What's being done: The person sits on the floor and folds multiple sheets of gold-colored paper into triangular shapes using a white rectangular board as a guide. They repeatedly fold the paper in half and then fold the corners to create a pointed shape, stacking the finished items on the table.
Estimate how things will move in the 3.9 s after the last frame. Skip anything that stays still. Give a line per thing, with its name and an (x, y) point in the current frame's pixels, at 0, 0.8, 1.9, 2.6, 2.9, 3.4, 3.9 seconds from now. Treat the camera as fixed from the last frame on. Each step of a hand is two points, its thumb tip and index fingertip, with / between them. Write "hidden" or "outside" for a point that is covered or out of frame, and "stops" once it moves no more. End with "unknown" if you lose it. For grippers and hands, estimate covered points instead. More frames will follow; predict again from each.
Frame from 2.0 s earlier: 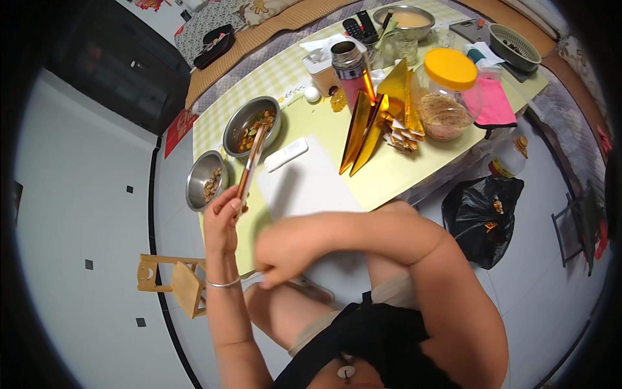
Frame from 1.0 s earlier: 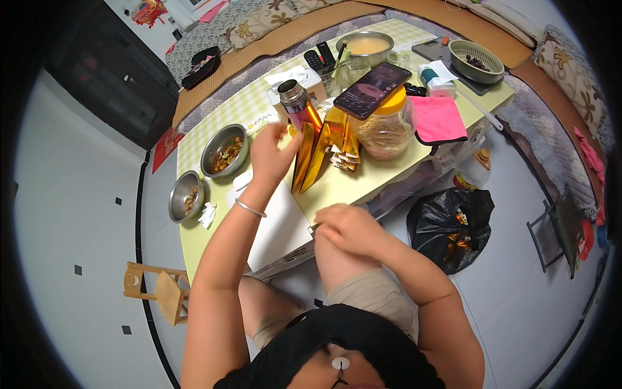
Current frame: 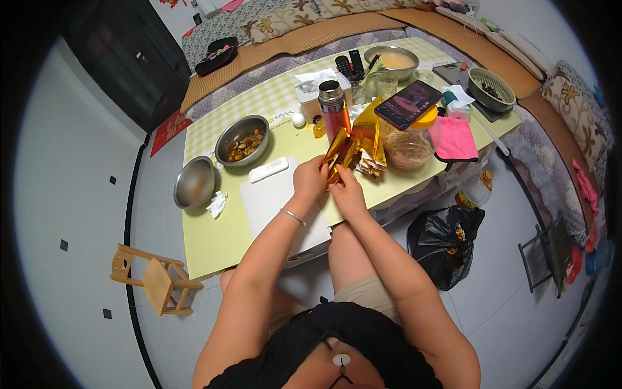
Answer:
gold foil paper sheet: (339, 154) (338, 165) (288, 217) stops
left hand: (327, 164)/(326, 158) (328, 168)/(329, 162) (284, 208)/(283, 199) (278, 231)/(277, 225) (285, 241)/(280, 228) (286, 248)/(282, 233) (280, 223)/(275, 213)
right hand: (330, 184)/(335, 165) (342, 167)/(341, 166) (309, 222)/(303, 212) (302, 220)/(295, 207) (301, 219)/(294, 205) (303, 224)/(298, 200) (305, 233)/(298, 198)

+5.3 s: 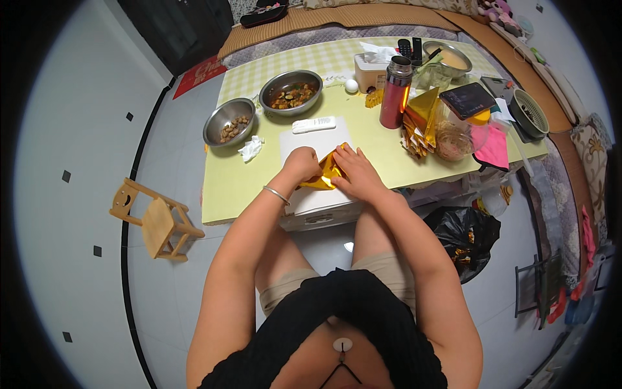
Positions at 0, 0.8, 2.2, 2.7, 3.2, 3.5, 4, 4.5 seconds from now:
gold foil paper sheet: (327, 170) (371, 150) (423, 110) stops
gold foil paper sheet: (319, 150) (319, 150) (319, 150) (319, 150) (316, 166) (315, 163) stops
left hand: (316, 170)/(313, 170) (356, 157)/(354, 157) (413, 115)/(407, 122) (312, 202)/(306, 187) (291, 208)/(294, 203) (290, 196)/(288, 195) (289, 173)/(284, 175) (289, 173)/(281, 165)
right hand: (333, 178)/(335, 152) (381, 139)/(373, 137) (430, 177)/(431, 165) (366, 193)/(363, 183) (356, 206)/(348, 183) (353, 189)/(350, 176) (349, 149)/(352, 153) (345, 149)/(353, 152)

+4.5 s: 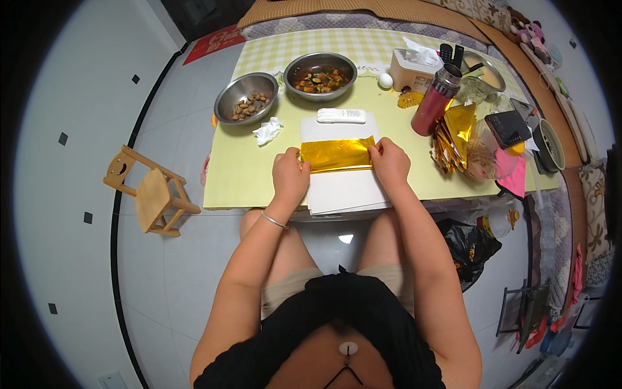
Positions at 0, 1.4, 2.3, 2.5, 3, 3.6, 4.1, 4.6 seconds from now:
gold foil paper sheet: (337, 154) (339, 155) (347, 169) (348, 169) (354, 169) (342, 173) (359, 168) (355, 163)
left hand: (307, 163)/(299, 153) (305, 156)/(299, 151) (311, 172)/(302, 174) (311, 173)/(302, 175) (325, 179)/(347, 169) (314, 191)/(309, 171) (345, 171)/(342, 171) (332, 169)/(332, 170)
right hand: (371, 147)/(379, 152) (371, 149)/(374, 138) (379, 164)/(382, 169) (378, 165)/(382, 171) (375, 163)/(377, 153) (369, 177)/(368, 166) (365, 174)/(368, 170) (386, 166)/(385, 145)

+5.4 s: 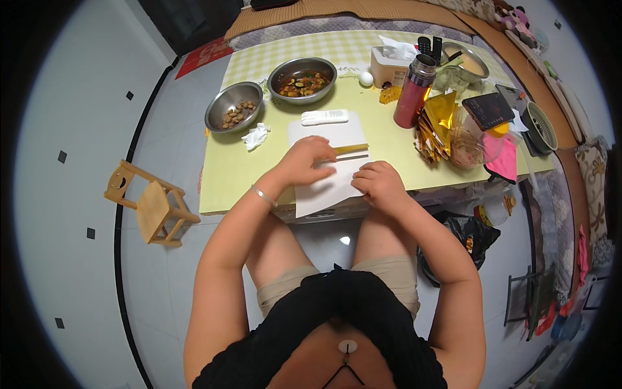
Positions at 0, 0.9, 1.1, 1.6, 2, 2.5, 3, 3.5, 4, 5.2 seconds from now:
gold foil paper sheet: (338, 151) (332, 166) (332, 164) (332, 161) (333, 161) (330, 164) (333, 148) (324, 149) (321, 147) (325, 171)
left hand: (328, 175)/(334, 164) (309, 171)/(306, 163) (314, 170)/(309, 153) (339, 201)/(329, 163) (340, 201)/(331, 162) (331, 209)/(320, 167) (326, 178)/(324, 159) (338, 162)/(331, 166) (337, 163)/(331, 167) (312, 178)/(313, 168)
right hand: (362, 189)/(358, 186) (354, 160)/(359, 157) (354, 158)/(360, 156) (357, 155)/(364, 156) (359, 156)/(365, 150) unknown

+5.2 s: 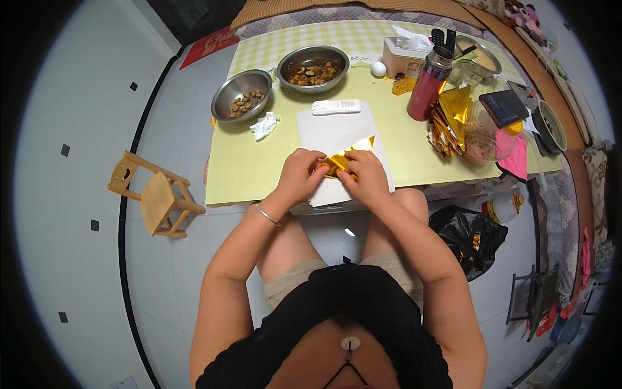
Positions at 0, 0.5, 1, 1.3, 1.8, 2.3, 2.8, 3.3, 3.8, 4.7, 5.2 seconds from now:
gold foil paper sheet: (336, 162) (335, 164) (334, 165) (331, 166) (347, 164) (348, 165) (343, 181) (340, 172) (336, 146) (343, 154) (407, 119)
left hand: (323, 169)/(323, 160) (321, 167)/(317, 156) (320, 167)/(317, 156) (317, 175)/(314, 170) (324, 162)/(326, 145) (345, 199)/(346, 168) (324, 195)/(325, 173) (312, 181)/(314, 173) (301, 162)/(299, 159) (307, 166)/(306, 164) (378, 145)/(373, 143)
right hand: (340, 177)/(348, 174) (344, 174)/(352, 174) (345, 174)/(337, 159) (344, 174)/(336, 158) (362, 147)/(349, 124) (359, 166)/(351, 143) (373, 184)/(362, 157) (370, 170)/(364, 159) (370, 146)/(373, 144) (378, 157)/(375, 157) (448, 160)/(443, 152)

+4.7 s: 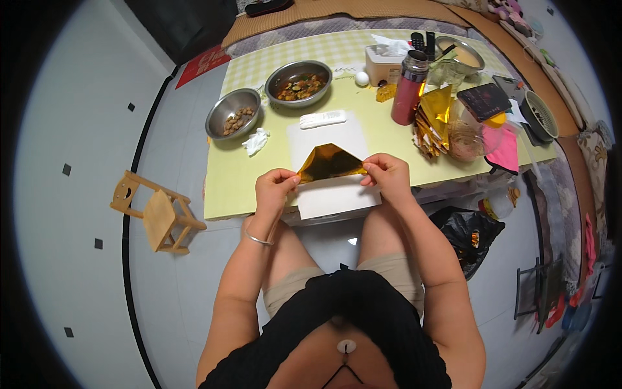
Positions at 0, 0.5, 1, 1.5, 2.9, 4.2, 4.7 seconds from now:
gold foil paper sheet: (329, 163) (388, 124) (435, 108) stops
gold foil paper sheet: (334, 192) (334, 192) (334, 192) (334, 192) (334, 163) stops
left hand: (297, 177)/(297, 175) (362, 152)/(358, 150) (429, 128)/(430, 130) (348, 158)/(343, 154) (292, 197)/(295, 186) (318, 181)/(325, 167) (332, 205)/(335, 171)
right hand: (365, 164)/(362, 164) (433, 160)/(428, 153) (444, 189)/(438, 185) (392, 192)/(390, 183) (359, 181)/(361, 173) (362, 157)/(371, 160) (349, 171)/(350, 145)

